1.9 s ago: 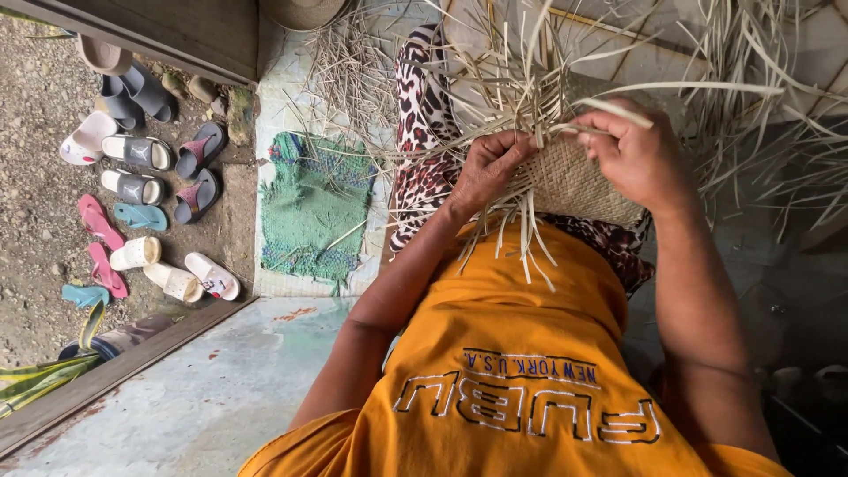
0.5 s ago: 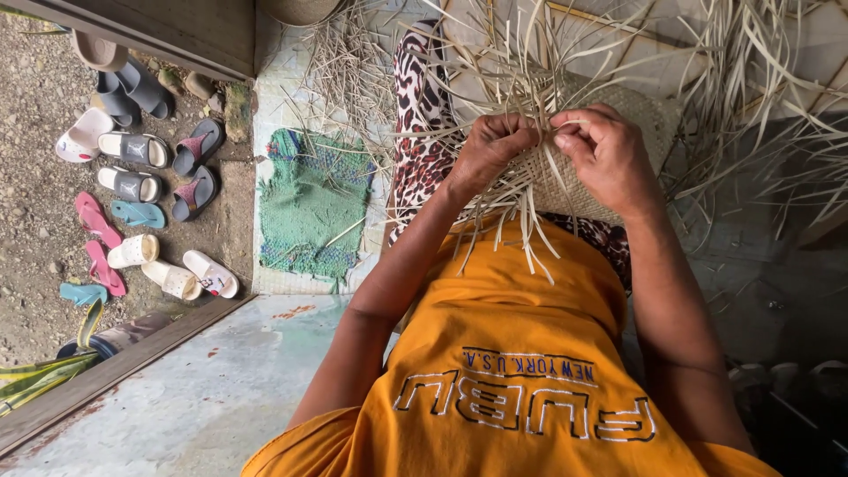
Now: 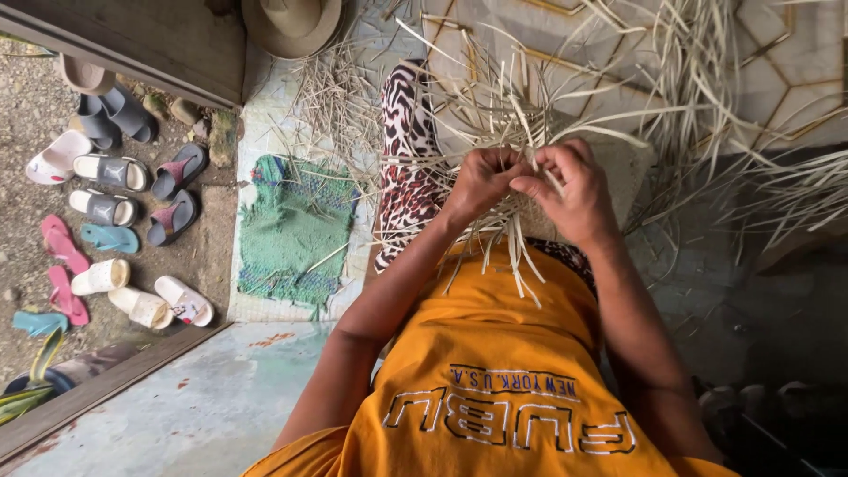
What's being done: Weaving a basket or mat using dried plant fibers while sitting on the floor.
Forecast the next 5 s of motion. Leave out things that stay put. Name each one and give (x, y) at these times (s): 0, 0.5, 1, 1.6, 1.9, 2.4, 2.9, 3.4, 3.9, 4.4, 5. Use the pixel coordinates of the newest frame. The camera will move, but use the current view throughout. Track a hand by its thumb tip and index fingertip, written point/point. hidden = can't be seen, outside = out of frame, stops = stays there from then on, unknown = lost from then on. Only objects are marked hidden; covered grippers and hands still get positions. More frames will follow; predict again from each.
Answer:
partly woven straw basket: (567, 183) (570, 178) (570, 174) (567, 175) (563, 175) (560, 173) (550, 177) (559, 178) (573, 182) stops
left hand: (531, 168)/(527, 182) (531, 150)/(513, 182) (504, 191)/(508, 167) (483, 124)/(499, 129) (476, 185)/(482, 195) (506, 184)/(511, 181) (503, 187)/(510, 186) (507, 189)/(515, 187) (517, 186)/(526, 183) (517, 182)/(525, 186) (519, 179)/(516, 197)
right hand: (518, 180)/(540, 159) (521, 212)/(519, 205) (523, 213)/(522, 204) (523, 218)/(515, 212) (517, 217)/(515, 212) (515, 216)/(512, 213) (559, 203)/(546, 194) (559, 181)/(533, 176) (546, 179)/(534, 176) (530, 176)/(524, 169) (519, 194)/(520, 190)

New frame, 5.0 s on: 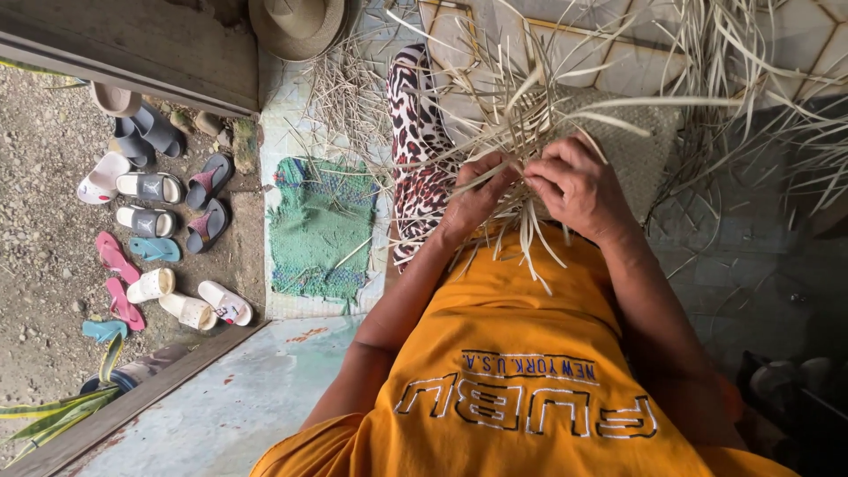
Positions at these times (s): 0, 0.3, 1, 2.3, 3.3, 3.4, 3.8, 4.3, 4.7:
left hand: (524, 162)/(523, 181) (525, 159)/(530, 170) (525, 164)/(535, 176) (525, 166)/(531, 167) (522, 167)/(527, 170) (526, 166)/(531, 168) (527, 179)/(529, 180) (526, 176)/(524, 183) (516, 181)/(517, 189)
right hand: (528, 177)/(528, 172) (530, 180)/(532, 176) (535, 156)/(538, 150) (526, 164)/(525, 153) (536, 155)/(546, 149) (538, 156)/(540, 149) (576, 151)/(577, 146) (552, 182)/(547, 178) (573, 146)/(576, 136)

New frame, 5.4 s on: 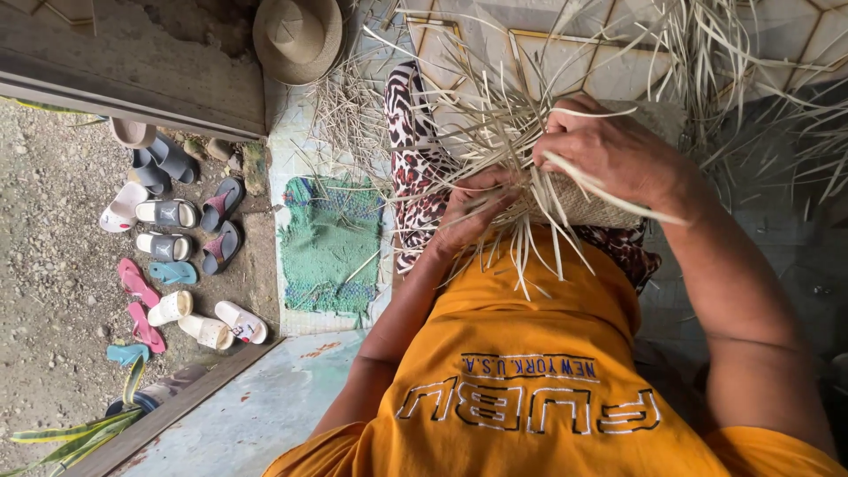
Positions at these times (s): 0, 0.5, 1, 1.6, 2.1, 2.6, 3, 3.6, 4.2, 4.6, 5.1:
partly woven straw basket: (583, 164) (584, 159) (572, 161) (563, 159) (568, 160) (569, 161) (572, 161) (573, 158) (576, 158) (577, 154) (573, 162)
left hand: (509, 198)/(517, 183) (527, 197)/(548, 180) (512, 164)/(519, 167) (504, 164)/(515, 177) (514, 167)/(512, 159) (509, 170)/(513, 169) (505, 178)/(508, 163) (507, 189)/(514, 181) (495, 163)/(512, 164) (508, 155)/(518, 164) (510, 175)/(521, 172)
right hand: (551, 165)/(543, 158) (536, 153)/(554, 154) (534, 156)/(532, 155) (520, 161)/(524, 154) (520, 150)/(525, 147) (519, 154)/(524, 150) (532, 154)/(530, 152) (525, 184)/(523, 172) (515, 194)/(511, 206) (508, 202)/(500, 206) (549, 157)/(539, 158)

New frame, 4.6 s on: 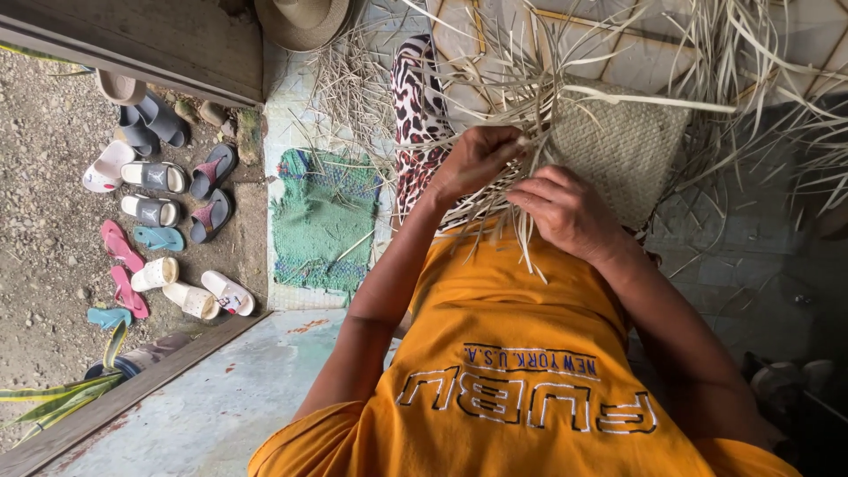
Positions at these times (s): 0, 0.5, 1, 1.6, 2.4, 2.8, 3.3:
partly woven straw basket: (594, 151) (589, 159) (586, 161) (577, 162) (575, 156) stops
left hand: (522, 146)/(530, 156) (521, 167)/(533, 165) (528, 178)/(531, 191) (520, 166)/(527, 176) (525, 172)/(522, 177) (523, 168)/(522, 181) (526, 170)/(532, 166)
right hand: (518, 194)/(510, 198) (565, 151)/(555, 151) (534, 168)/(537, 159) (547, 166)/(540, 161) (533, 135)/(528, 142) (527, 147)/(526, 150) (524, 151)/(526, 151)

